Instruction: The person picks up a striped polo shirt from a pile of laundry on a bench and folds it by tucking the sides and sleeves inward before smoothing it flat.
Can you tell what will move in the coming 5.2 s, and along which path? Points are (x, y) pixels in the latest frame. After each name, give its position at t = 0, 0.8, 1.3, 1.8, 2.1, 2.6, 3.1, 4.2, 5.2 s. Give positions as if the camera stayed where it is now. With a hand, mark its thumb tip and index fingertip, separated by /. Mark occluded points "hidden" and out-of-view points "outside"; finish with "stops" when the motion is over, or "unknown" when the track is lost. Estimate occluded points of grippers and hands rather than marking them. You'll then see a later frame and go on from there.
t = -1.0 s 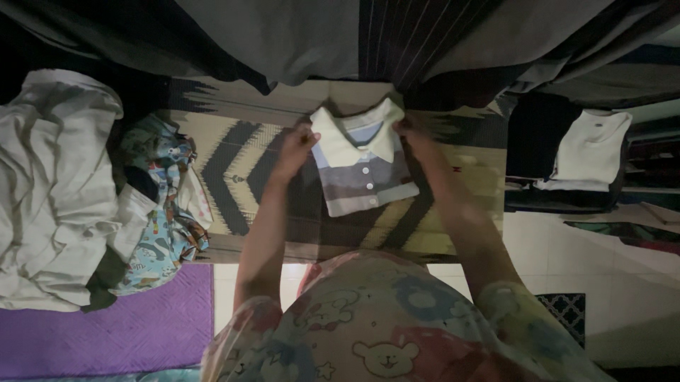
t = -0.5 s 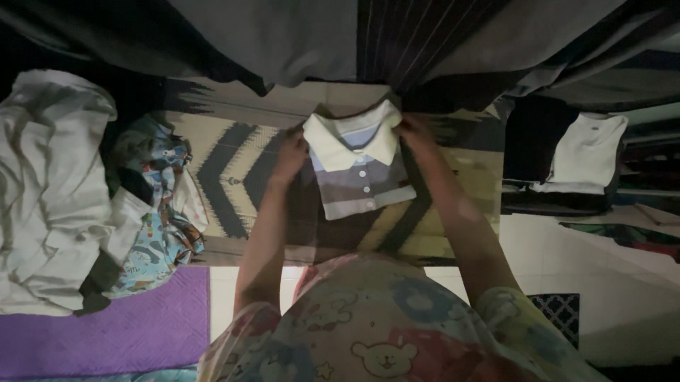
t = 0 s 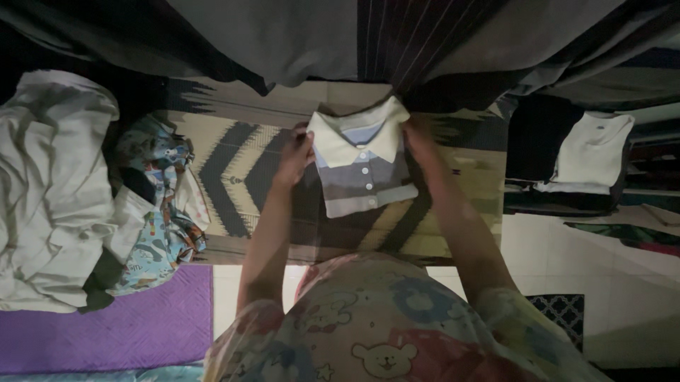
striped polo shirt with white collar: (363, 160) (359, 159) (360, 158) (360, 158) (360, 158) (354, 160) (354, 158) (357, 154) (329, 148)
left hand: (314, 136)/(311, 134) (315, 147)/(309, 146) (338, 146)/(322, 124) (359, 154)/(350, 129) (363, 153)/(361, 130) (353, 180)/(343, 154) (371, 149)/(372, 127) (373, 158)/(383, 138) (301, 160)/(304, 154)
right hand: (399, 118)/(394, 112) (402, 163)/(401, 157) (387, 150)/(396, 127) (362, 148)/(370, 123) (367, 146)/(375, 123) (389, 148)/(396, 129) (392, 110)/(393, 102) (388, 104)/(390, 97) (362, 158)/(371, 137)

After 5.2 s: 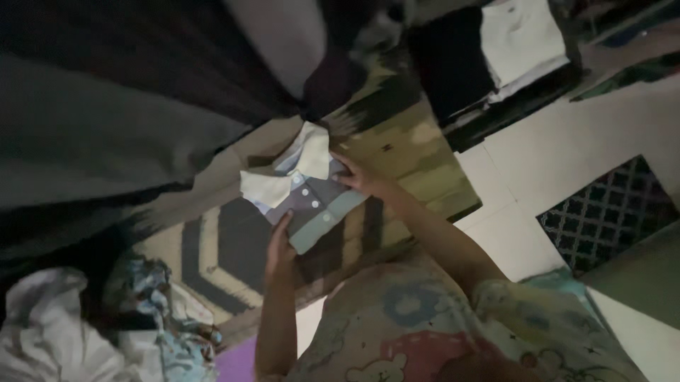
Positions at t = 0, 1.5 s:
striped polo shirt with white collar: (304, 189) (394, 93)
left hand: (290, 214)/(291, 206) (370, 123)/(364, 117)
right hand: (335, 178)/(332, 154) (429, 98)/(419, 71)

